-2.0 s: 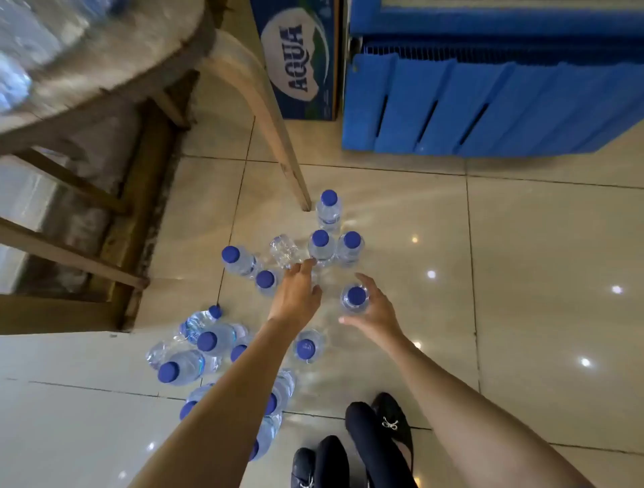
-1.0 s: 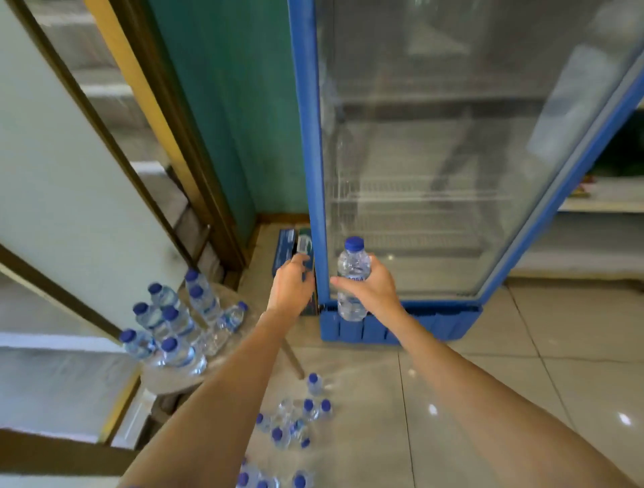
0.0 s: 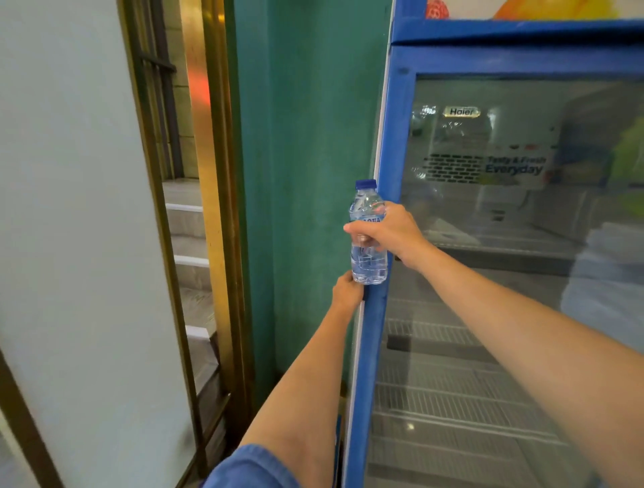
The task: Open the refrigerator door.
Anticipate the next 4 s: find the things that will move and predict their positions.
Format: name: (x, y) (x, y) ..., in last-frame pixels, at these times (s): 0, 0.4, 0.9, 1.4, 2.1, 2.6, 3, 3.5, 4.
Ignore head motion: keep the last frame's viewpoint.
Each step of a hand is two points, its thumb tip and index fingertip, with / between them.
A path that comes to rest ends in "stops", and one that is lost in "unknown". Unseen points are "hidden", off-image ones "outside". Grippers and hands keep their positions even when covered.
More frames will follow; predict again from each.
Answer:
blue-framed glass refrigerator door: (503, 282) (518, 281) (542, 303) outside hidden hidden hidden hidden hidden
small blue-capped water bottle: (368, 233) (379, 232) (400, 247) (576, 363) hidden hidden hidden hidden hidden
left hand: (367, 275)/(369, 281) (367, 274)/(366, 287) (374, 287)/(372, 309) (478, 412)/(435, 414) unknown
right hand: (345, 228)/(357, 219) (354, 223)/(372, 217) (371, 234)/(389, 221) (522, 332)/(543, 314) unknown

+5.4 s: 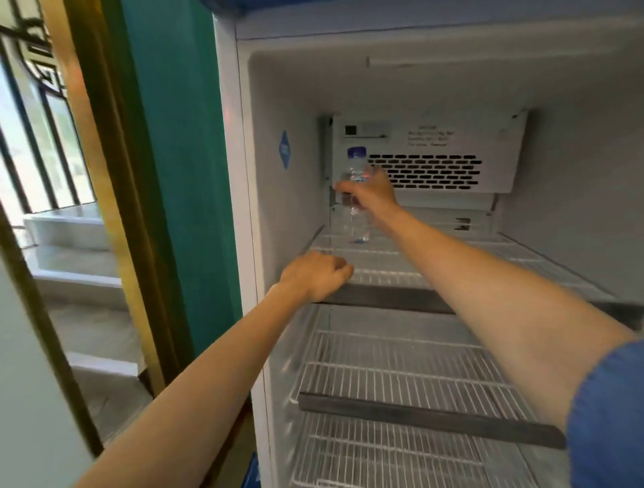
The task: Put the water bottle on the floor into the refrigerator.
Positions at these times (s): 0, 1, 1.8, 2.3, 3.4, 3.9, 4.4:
small blue-capped water bottle: (358, 195) (328, 210) (330, 210) (330, 204) stops
left hand: (347, 265)/(336, 279) (351, 264)/(346, 278) (347, 266)/(349, 270) (267, 335)/(276, 321) outside outside outside
right hand: (326, 184)/(354, 173) (314, 229)/(314, 216) (313, 230)/(338, 217) (285, 278)/(288, 268) outside outside outside

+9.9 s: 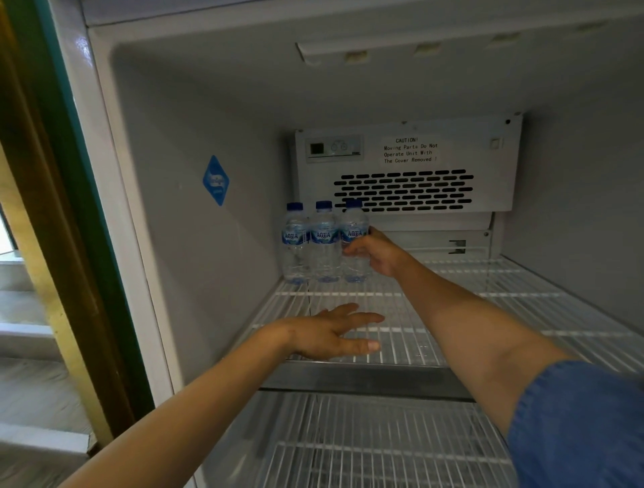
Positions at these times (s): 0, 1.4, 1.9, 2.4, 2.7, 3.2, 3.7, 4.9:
left hand: (377, 347)/(383, 314) outside outside outside outside outside outside outside
right hand: (345, 254)/(344, 238) outside outside outside outside outside outside outside

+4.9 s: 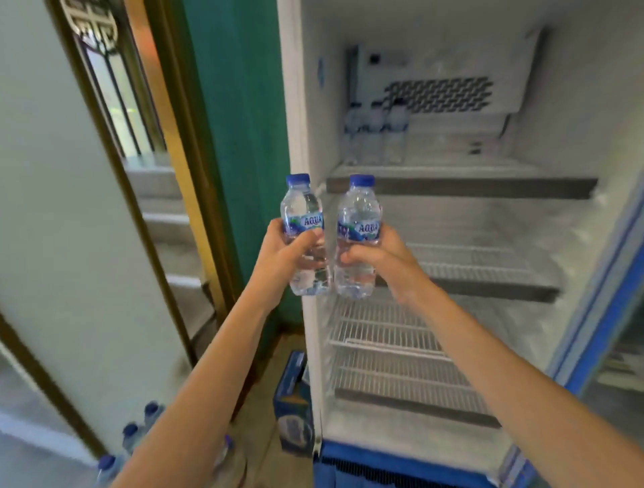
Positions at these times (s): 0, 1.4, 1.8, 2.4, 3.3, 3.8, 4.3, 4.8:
small blue-capped water bottle: (358, 237) (423, 139) (416, 139) stops
small blue-capped water bottle: (305, 235) (391, 141) (393, 140) (393, 139) (444, 133) (440, 134) stops
left hand: (320, 232)/(304, 220) (403, 141)/(394, 127) (400, 141)/(396, 126) (401, 141)/(394, 127) (443, 134)/(432, 121) (435, 182)/(439, 172) stops
right hand: (340, 262)/(341, 231) (411, 148)/(412, 139) (405, 149)/(405, 139) (402, 144)/(404, 137) (432, 151)/(435, 128) (426, 149)/(437, 131) stops

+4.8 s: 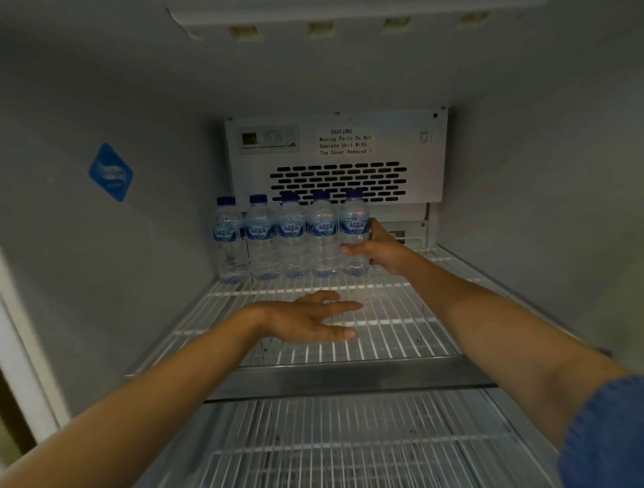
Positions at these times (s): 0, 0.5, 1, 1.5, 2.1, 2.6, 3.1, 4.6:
small blue-capped water bottle: hidden hidden hidden hidden outside outside outside (421, 247)
left hand: (354, 333)/(362, 302) (328, 331)/(332, 316) outside unknown
right hand: (340, 254)/(353, 225) (364, 277)/(374, 259) outside unknown

